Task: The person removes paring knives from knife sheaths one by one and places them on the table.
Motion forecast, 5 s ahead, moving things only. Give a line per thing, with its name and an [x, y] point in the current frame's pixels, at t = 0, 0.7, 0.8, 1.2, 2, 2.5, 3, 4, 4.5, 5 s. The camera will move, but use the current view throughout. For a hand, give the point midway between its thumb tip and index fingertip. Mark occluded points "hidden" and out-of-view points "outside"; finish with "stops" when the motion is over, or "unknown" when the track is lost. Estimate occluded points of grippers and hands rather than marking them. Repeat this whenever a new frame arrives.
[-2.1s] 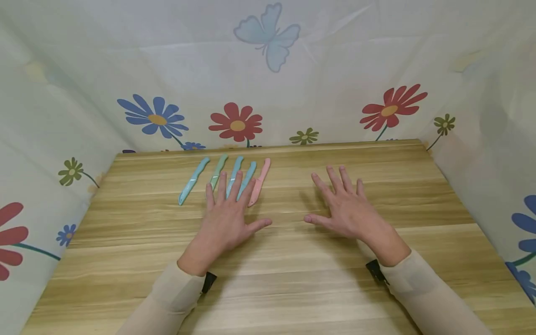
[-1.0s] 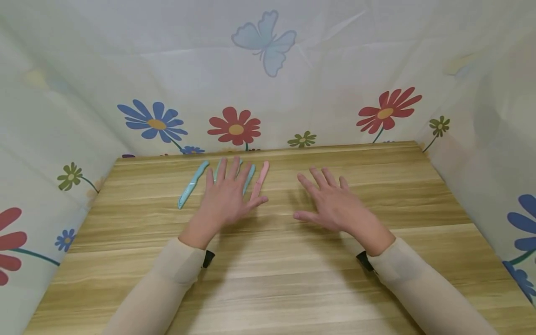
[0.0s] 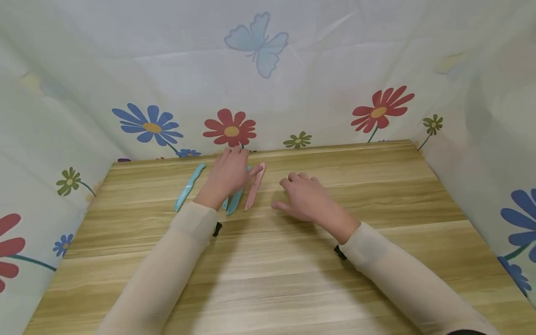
pink-handled paring knife: [259, 178] [260, 178] [260, 178] [259, 179] [259, 180] [259, 180] [260, 177] [263, 170] stops
pink knife sheath: [250, 198] [251, 197] [251, 198] [252, 198] [255, 194] [256, 194] [258, 190] [269, 185] [276, 182] [280, 181]
right hand: [272, 195] [265, 194] [264, 194] [261, 198] [254, 200] [252, 204] [255, 202] [269, 196] [277, 192] [283, 187]

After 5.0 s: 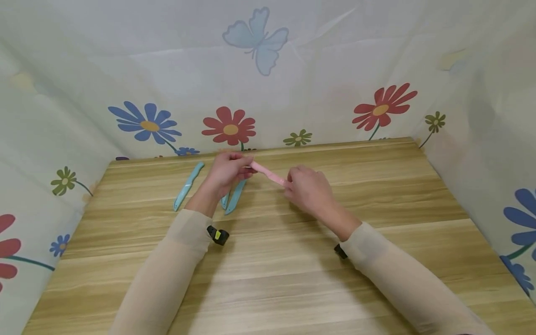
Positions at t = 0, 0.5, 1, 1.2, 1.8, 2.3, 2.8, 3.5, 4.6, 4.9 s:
pink-handled paring knife: [265, 171] [265, 179] [265, 185] [266, 185] [266, 187] [266, 186] [266, 187] [269, 187] [273, 193] [273, 193]
pink knife sheath: [280, 181] [282, 183] [284, 184] [285, 184] [284, 185] [286, 185] [285, 185] [284, 185] [282, 193] [281, 193]
left hand: [247, 158] [244, 171] [245, 180] [246, 180] [246, 182] [249, 178] [260, 184] [261, 188] [265, 192] [265, 193]

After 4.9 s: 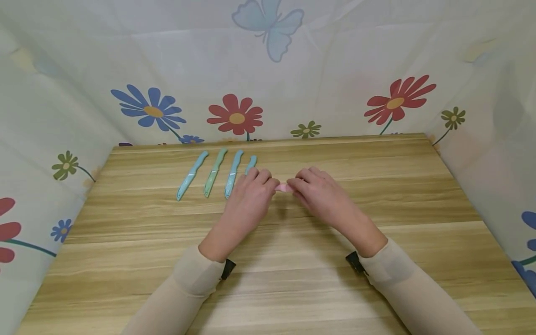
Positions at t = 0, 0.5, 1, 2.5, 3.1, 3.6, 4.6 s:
pink knife sheath: [287, 188] [287, 188] [289, 189] [294, 185] [296, 183] [297, 184] [301, 182]
right hand: [285, 188] [285, 189] [286, 189] [289, 186] [290, 184] [291, 184] [294, 182]

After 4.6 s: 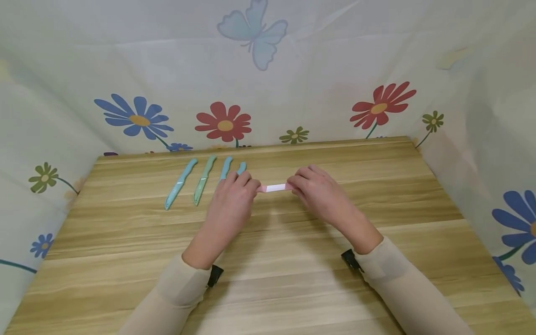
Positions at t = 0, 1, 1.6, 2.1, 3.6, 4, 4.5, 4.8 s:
pink-handled paring knife: [264, 189] [261, 191] [262, 191] [258, 188] [292, 199] [307, 204] [325, 197] [328, 196]
pink knife sheath: [290, 187] [288, 189] [290, 189] [294, 185] [330, 184] [335, 190] [340, 213] [342, 216]
left hand: [254, 188] [254, 189] [254, 188] [248, 186] [283, 196] [298, 199] [312, 203] [315, 204]
right hand: [284, 187] [284, 189] [285, 189] [289, 186] [321, 181] [324, 185] [329, 196] [328, 199]

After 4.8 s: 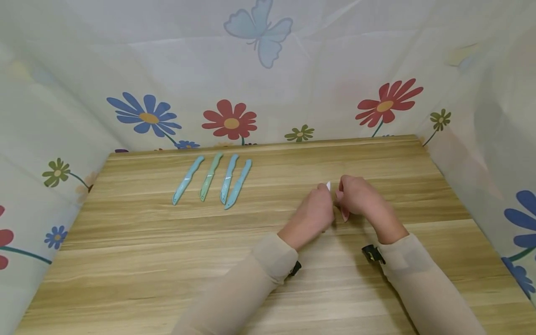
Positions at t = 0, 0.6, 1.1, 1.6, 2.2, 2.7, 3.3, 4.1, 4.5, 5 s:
pink-handled paring knife: [329, 189] [329, 190] [328, 206] [333, 205] stops
blue knife sheath: [234, 196] [234, 196] [234, 196] [234, 196] [234, 196] hidden hidden [241, 196] [248, 199] [252, 195]
left hand: [319, 202] [321, 207] [318, 203] [300, 191] [265, 178] [245, 169] stops
right hand: [332, 197] [331, 197] [332, 190] [319, 179] [299, 183] [286, 189] [276, 194] [269, 193] [259, 199] [251, 203]

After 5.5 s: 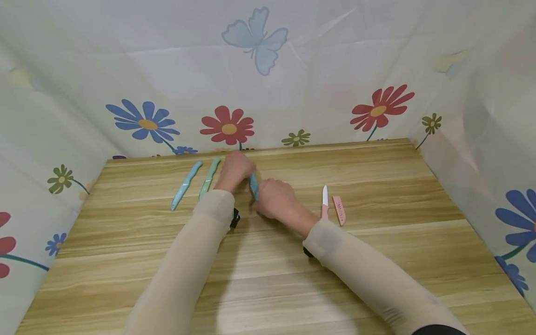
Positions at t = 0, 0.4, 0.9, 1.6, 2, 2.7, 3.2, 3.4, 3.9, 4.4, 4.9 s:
blue-handled paring knife: [253, 179] [256, 171] [258, 168] [260, 168] [262, 173] [263, 183] [264, 182] [263, 182] [263, 179] [266, 180] [269, 182]
blue knife sheath: [255, 193] [261, 186] [268, 183] [278, 179] [283, 179] [284, 182] stops
left hand: [243, 168] [247, 162] [249, 157] [246, 157] [248, 167] [251, 178] [253, 180] [252, 179] [256, 173] [265, 184] [265, 185]
right hand: [256, 202] [262, 195] [269, 191] [278, 185] [284, 183] stops

